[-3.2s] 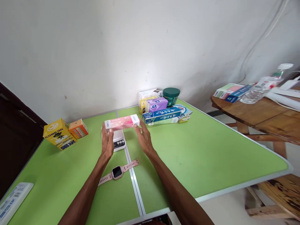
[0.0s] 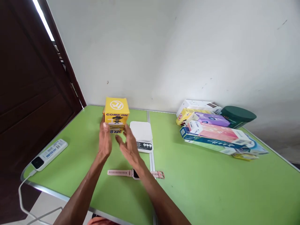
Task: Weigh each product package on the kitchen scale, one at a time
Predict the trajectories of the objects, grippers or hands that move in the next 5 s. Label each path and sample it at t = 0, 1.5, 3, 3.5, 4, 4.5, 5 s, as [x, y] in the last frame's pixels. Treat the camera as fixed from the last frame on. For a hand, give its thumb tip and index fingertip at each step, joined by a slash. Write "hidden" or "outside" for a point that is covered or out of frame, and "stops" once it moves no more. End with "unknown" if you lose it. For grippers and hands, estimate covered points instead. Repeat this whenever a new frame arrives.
yellow COME ON box: [116, 114] [144, 118] [144, 118] [152, 119] [247, 158] [270, 159] [259, 158]
left hand: [104, 123]/[110, 115] [122, 124]/[125, 122] [125, 122]/[123, 117] unknown
right hand: [116, 136]/[121, 120] [158, 133]/[155, 130] [158, 131]/[156, 125] [159, 129]/[157, 120] [258, 178]/[241, 170] [280, 173]/[264, 174] [187, 162]/[189, 153]

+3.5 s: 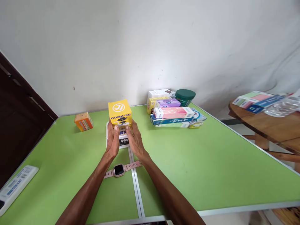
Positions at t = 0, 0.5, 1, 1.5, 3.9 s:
yellow COME ON box: [120, 116] [190, 128] [204, 124] [199, 126] [199, 126]
right hand: [127, 124]/[126, 116] [198, 140]/[192, 138] [211, 131]/[206, 135] [154, 145]/[157, 137] [132, 126]/[128, 123]

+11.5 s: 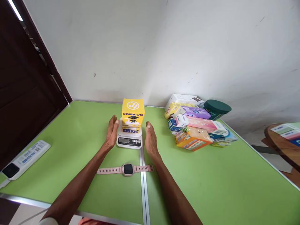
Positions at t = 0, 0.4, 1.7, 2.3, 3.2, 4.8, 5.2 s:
yellow COME ON box: [133, 115] [133, 115] [133, 115] [134, 114] [87, 109] [93, 98] [93, 98]
left hand: [115, 119]/[114, 116] [112, 123]/[114, 120] [115, 125]/[115, 121] [141, 126]/[121, 111] [98, 116]/[83, 113] unknown
right hand: [148, 125]/[144, 120] [144, 128]/[142, 123] [149, 129]/[142, 125] [146, 127]/[138, 121] [91, 126]/[94, 119] [145, 134]/[145, 129] [154, 136]/[152, 129]

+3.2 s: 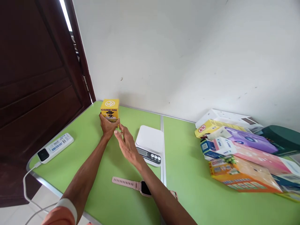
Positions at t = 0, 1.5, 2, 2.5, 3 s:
yellow COME ON box: [110, 111] [116, 100] stops
right hand: [114, 130]/[116, 122] [171, 152]/[169, 144] [184, 158]/[180, 147] unknown

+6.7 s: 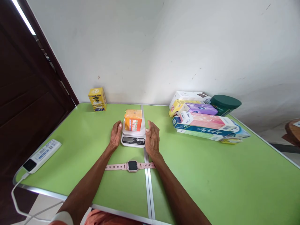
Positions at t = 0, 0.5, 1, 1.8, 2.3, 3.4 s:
small orange package: [134, 120] [134, 120] [133, 120] [111, 103] [111, 104] [110, 101]
left hand: [120, 123]/[121, 122] [134, 128]/[117, 116] [143, 125]/[122, 113] [117, 107]/[105, 101] [116, 109]/[105, 104] [152, 108]/[137, 97]
right hand: [148, 129]/[145, 120] [142, 130]/[140, 120] [142, 129]/[140, 121] [146, 132]/[146, 123] [149, 132]/[149, 125] [222, 139]/[237, 134]

